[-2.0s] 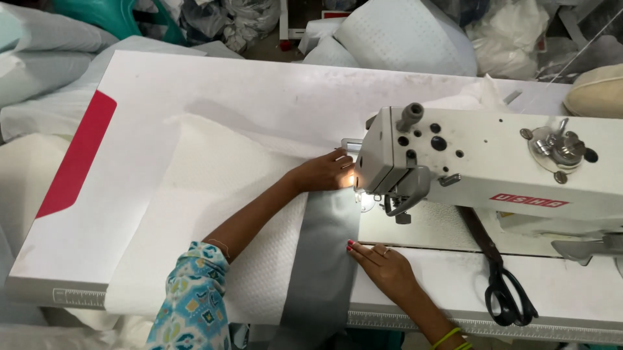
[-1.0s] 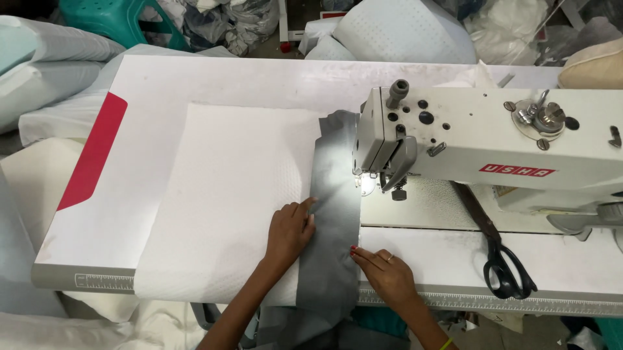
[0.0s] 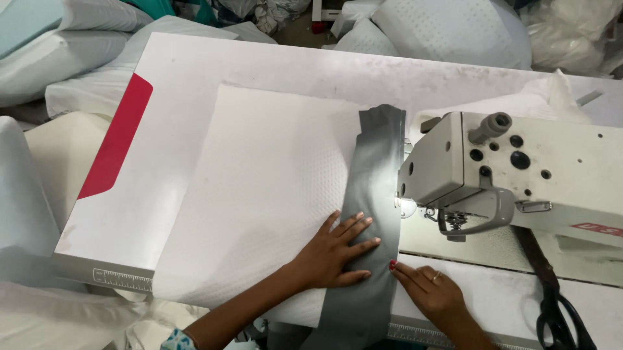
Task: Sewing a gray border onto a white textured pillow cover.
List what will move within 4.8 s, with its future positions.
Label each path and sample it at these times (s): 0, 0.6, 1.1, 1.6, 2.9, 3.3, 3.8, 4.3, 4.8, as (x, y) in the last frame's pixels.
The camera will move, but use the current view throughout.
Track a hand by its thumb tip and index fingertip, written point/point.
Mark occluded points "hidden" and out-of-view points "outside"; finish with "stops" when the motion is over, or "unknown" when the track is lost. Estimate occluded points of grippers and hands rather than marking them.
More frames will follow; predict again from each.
white textured pillow cover panel: (273, 204) (273, 191) (275, 203) (270, 202) (272, 175) (276, 154) (279, 168) (282, 175) (277, 168)
gray fabric border strip: (372, 209) (365, 219) (372, 238) (370, 231) (371, 202) (364, 215) (368, 233) (372, 254) (366, 241)
left hand: (368, 274)/(376, 239) (364, 245)/(365, 213) (339, 260)/(349, 237) (357, 285)/(363, 252) (359, 242)/(363, 219) (362, 198)/(367, 176) (346, 338)/(335, 296) (335, 335)/(331, 302) (330, 334)/(327, 304)
right hand: (407, 282)/(395, 266) (403, 270)/(388, 257) (395, 318)/(387, 306) (401, 326)/(391, 318) (402, 277)/(391, 265) (398, 236)/(390, 222) (384, 316)/(390, 310) (403, 303)/(409, 299) (397, 306)/(385, 299)

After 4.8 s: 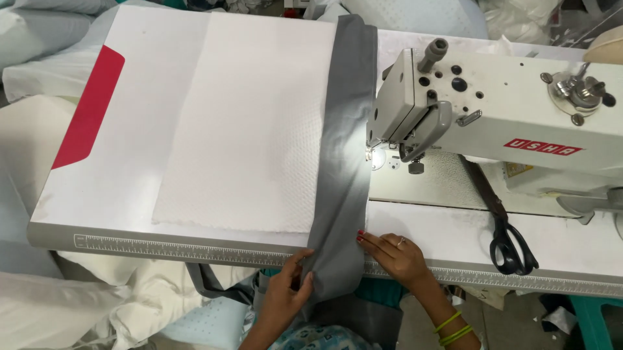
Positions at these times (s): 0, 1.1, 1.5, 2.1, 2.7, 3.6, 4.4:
white textured pillow cover panel: (255, 126) (260, 118) (260, 94) (271, 92) (266, 92) (262, 93) (245, 109)
gray fabric border strip: (341, 190) (342, 168) (342, 165) (340, 184) (338, 191) stops
left hand: (313, 274)/(308, 250) (355, 227)/(352, 195) (357, 180)/(352, 150) (357, 168)/(354, 142) (355, 166)/(351, 140) (353, 167)/(352, 140) (225, 151)/(204, 125)
right hand: (372, 246)/(360, 238) (368, 255)/(364, 226) (369, 211)/(368, 179) (365, 213)/(366, 181) (352, 183)/(361, 188) (352, 190)/(362, 175) (334, 262)/(335, 237)

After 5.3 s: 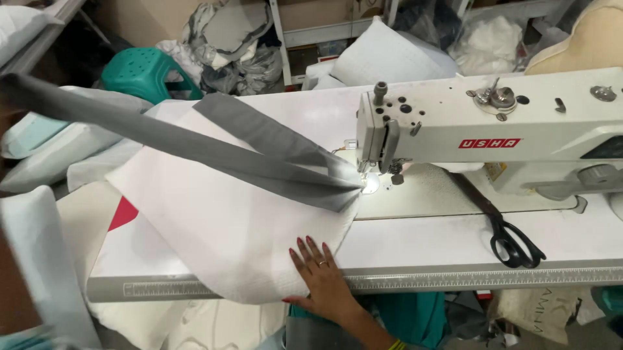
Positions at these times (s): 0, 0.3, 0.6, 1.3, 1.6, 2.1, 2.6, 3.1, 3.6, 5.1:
white textured pillow cover panel: (238, 209) (231, 200) (230, 204) (221, 204) (219, 203) (217, 209) (210, 210) (215, 207) (212, 211) (208, 216)
gray fabric border strip: (298, 176) (280, 159) (280, 163) (277, 162) (274, 162) (276, 164) (274, 163) (276, 162) (275, 164) (281, 173)
right hand: (283, 301)/(292, 250) (285, 310)/(293, 260) (282, 317)/(288, 271) (281, 320)/(284, 278) (282, 322)/(281, 278) (363, 214)/(360, 209) (368, 199)/(361, 187) (367, 199)/(362, 188) (361, 196)/(361, 188) (319, 283)/(325, 250)

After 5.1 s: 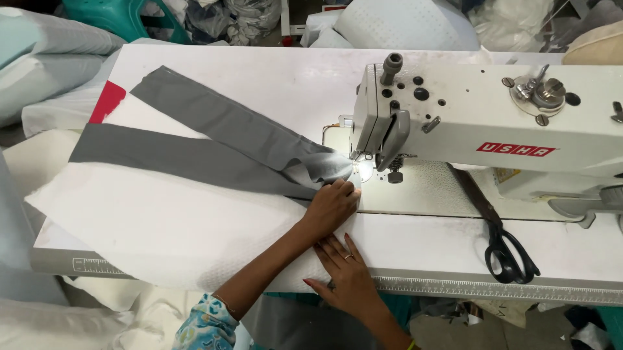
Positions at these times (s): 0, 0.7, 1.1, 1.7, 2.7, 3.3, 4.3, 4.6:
white textured pillow cover panel: (190, 194) (192, 190) (181, 212) (180, 205) (200, 189) (228, 179) (216, 181) (221, 175)
gray fabric border strip: (277, 151) (270, 143) (284, 148) (293, 152) (292, 178) (336, 212) stops
left hand: (355, 205)/(356, 193) (316, 175)/(314, 170) (343, 224)/(342, 216) (344, 234)/(353, 219) (302, 179)/(304, 170) (342, 263)/(340, 257) (343, 192)/(337, 188) (319, 191)/(323, 168)
right hand: (307, 279)/(317, 244) (292, 299)/(305, 255) (298, 298)/(312, 261) (307, 298)/(316, 263) (305, 287)/(311, 248) (349, 273)/(353, 263) (363, 252)/(350, 240) (364, 253)/(353, 239)

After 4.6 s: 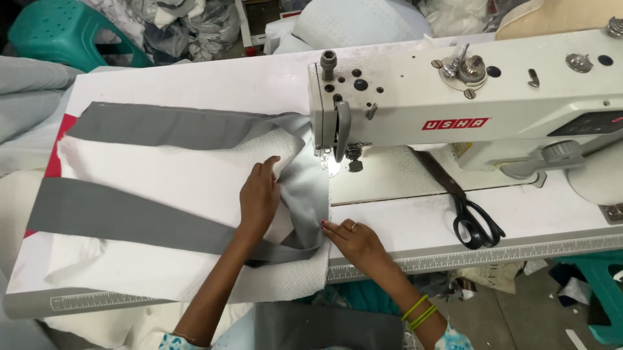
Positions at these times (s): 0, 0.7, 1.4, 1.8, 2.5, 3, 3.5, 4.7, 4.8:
white textured pillow cover panel: (180, 185) (176, 183) (174, 158) (182, 175) (177, 169) (174, 158) (170, 128) (174, 125) (173, 122)
gray fabric border strip: (307, 204) (297, 175) (290, 149) (292, 158) (302, 180) (299, 160) (289, 120) (294, 143) (294, 139)
left hand: (285, 186)/(286, 163) (316, 232)/(317, 211) (297, 200)/(285, 172) (274, 236)/(268, 230) (326, 256)/(319, 246) (321, 230)/(312, 199) (317, 187)/(304, 156) (317, 215)/(321, 204) (317, 207)/(320, 198)
right hand: (337, 240)/(324, 228) (338, 237)/(323, 222) (326, 192)/(320, 177) (319, 205)/(323, 187) (351, 234)/(332, 224) (350, 236)/(333, 224) (336, 187)/(323, 178) (340, 204)/(326, 194) (340, 198)/(325, 187)

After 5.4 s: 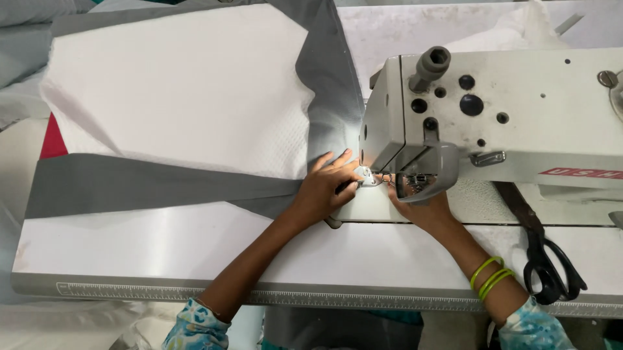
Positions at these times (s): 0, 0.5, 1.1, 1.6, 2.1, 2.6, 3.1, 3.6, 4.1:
white textured pillow cover panel: (190, 92) (178, 101) (200, 220) (199, 216) (211, 251) (189, 225) (185, 229) stops
gray fabric border strip: (333, 117) (332, 118) (340, 184) (341, 185) (157, 250) (282, 208) (281, 171) (270, 174) (270, 169)
left hand: (355, 188)/(358, 183) (321, 170)/(321, 153) (274, 311)/(261, 296) (275, 307)/(266, 292) outside (202, 277)/(197, 264) (368, 185)/(361, 165) (348, 172)/(350, 163) (353, 173)/(347, 165)
right hand: (391, 187)/(384, 177) (387, 198)/(384, 179) (295, 319)/(297, 292) (307, 286)/(301, 275) (268, 347)/(268, 297) (277, 323)/(280, 277) (282, 323)/(291, 273) (278, 330)/(286, 277) (276, 329)/(282, 276)

